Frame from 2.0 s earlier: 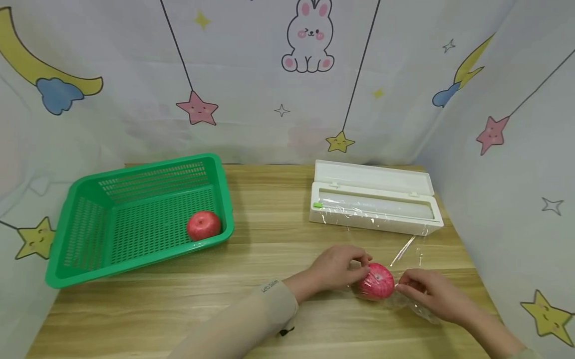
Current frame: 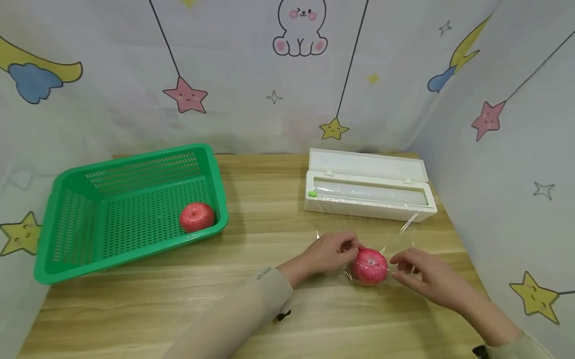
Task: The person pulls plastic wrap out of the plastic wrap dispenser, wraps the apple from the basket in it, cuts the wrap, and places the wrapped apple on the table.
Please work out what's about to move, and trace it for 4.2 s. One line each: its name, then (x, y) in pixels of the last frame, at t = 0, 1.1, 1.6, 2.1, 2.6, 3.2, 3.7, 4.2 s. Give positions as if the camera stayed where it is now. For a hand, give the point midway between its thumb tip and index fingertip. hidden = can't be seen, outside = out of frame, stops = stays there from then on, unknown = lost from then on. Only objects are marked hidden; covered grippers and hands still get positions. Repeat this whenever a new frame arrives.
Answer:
left hand: (348, 251) (346, 248) (347, 245) (346, 248) (351, 249) (346, 252) (355, 260) (357, 271)
right hand: (386, 268) (385, 271) (387, 261) (382, 264) (376, 256) stops

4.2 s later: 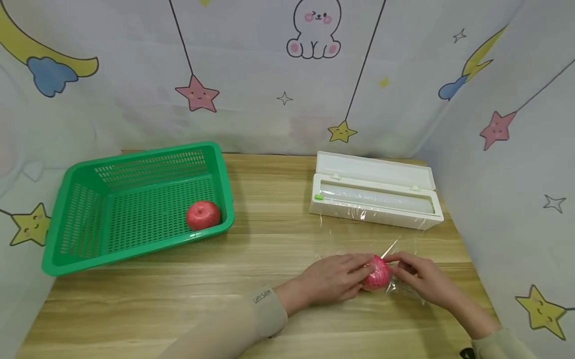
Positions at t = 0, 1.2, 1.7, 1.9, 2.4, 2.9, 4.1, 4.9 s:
pinkish-red apple: (375, 273) (371, 266) (371, 262) (371, 261) (371, 259) (372, 259) (373, 239) (372, 235)
sheet of clear plastic wrap: (379, 256) (378, 252) (377, 248) (377, 248) (376, 247) (376, 248) (376, 234) (376, 232)
left hand: (362, 275) (363, 263) (364, 253) (364, 252) (366, 256) (365, 257) (366, 238) (363, 233)
right hand: (380, 264) (372, 269) (370, 262) (369, 261) (368, 258) (370, 253) (367, 238) (369, 231)

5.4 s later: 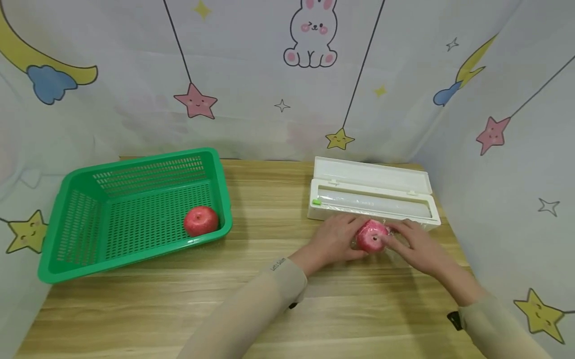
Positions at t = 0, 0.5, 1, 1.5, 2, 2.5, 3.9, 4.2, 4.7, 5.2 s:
pinkish-red apple: (372, 236) (371, 234) (373, 230) (372, 226) (377, 221) (384, 213) (397, 181) (401, 179) (409, 175) (416, 167)
sheet of clear plastic wrap: (375, 233) (373, 231) (373, 227) (370, 224) (369, 221) (384, 215) (400, 185) (405, 183) (411, 180) (419, 173)
left hand: (362, 236) (362, 234) (365, 231) (366, 226) (362, 216) (366, 214) (383, 180) (388, 179) (395, 175) (402, 169)
right hand: (374, 231) (369, 237) (367, 230) (369, 229) (373, 224) (380, 213) (393, 183) (398, 181) (406, 178) (413, 173)

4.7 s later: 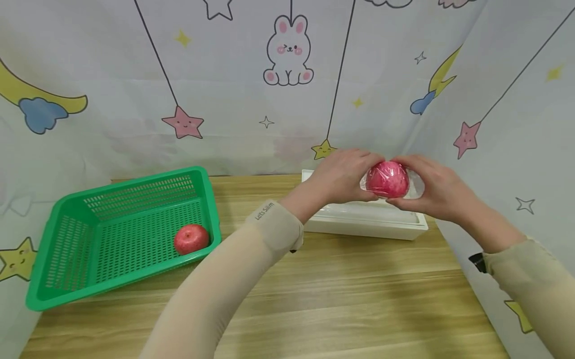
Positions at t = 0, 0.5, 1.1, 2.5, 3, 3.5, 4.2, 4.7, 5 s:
pinkish-red apple: (387, 181) (392, 173) (389, 227) (403, 206) (412, 165) (420, 162) (400, 273) (378, 292) (373, 292)
sheet of clear plastic wrap: (389, 185) (395, 179) (393, 228) (407, 209) (411, 173) (418, 170) (400, 269) (373, 269) (372, 270)
left hand: (374, 182) (379, 176) (374, 227) (388, 208) (398, 170) (402, 168) (382, 277) (364, 295) (358, 291)
right hand: (385, 184) (390, 178) (383, 229) (399, 207) (410, 170) (414, 169) (392, 273) (371, 290) (367, 287)

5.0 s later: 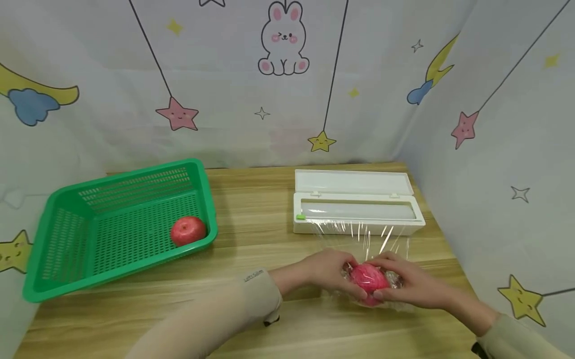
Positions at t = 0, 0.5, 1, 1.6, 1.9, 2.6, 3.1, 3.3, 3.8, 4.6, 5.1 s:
pinkish-red apple: (368, 283) (366, 280) (362, 276) (359, 273) (359, 273) (360, 271) (359, 268) (358, 264) (358, 260) (358, 254) (358, 253)
sheet of clear plastic wrap: (367, 261) (367, 265) (364, 265) (361, 264) (361, 264) (362, 262) (362, 260) (362, 257) (364, 254) (372, 251) (363, 249)
left hand: (354, 283) (348, 272) (332, 260) (316, 257) (311, 251) (311, 258) (312, 247) (338, 258) (348, 259) (350, 254) (349, 253)
right hand: (363, 279) (364, 272) (362, 268) (359, 265) (359, 265) (360, 264) (359, 260) (357, 259) (361, 251) (390, 239) (364, 256)

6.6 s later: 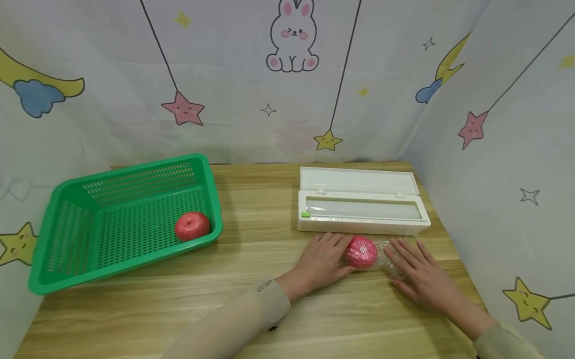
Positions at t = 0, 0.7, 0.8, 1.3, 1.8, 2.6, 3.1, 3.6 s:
sheet of clear plastic wrap: (369, 251) (353, 253) stops
green slide cutter of the wrap dispenser: (305, 214) (305, 214) (305, 214) (305, 214) (305, 214) (305, 216) (309, 215) (323, 216)
left hand: (348, 251) (323, 226) (317, 220) (310, 211) stops
right hand: (381, 262) (371, 242) (367, 236) (335, 219) (311, 217) (300, 215) (306, 216) (320, 218)

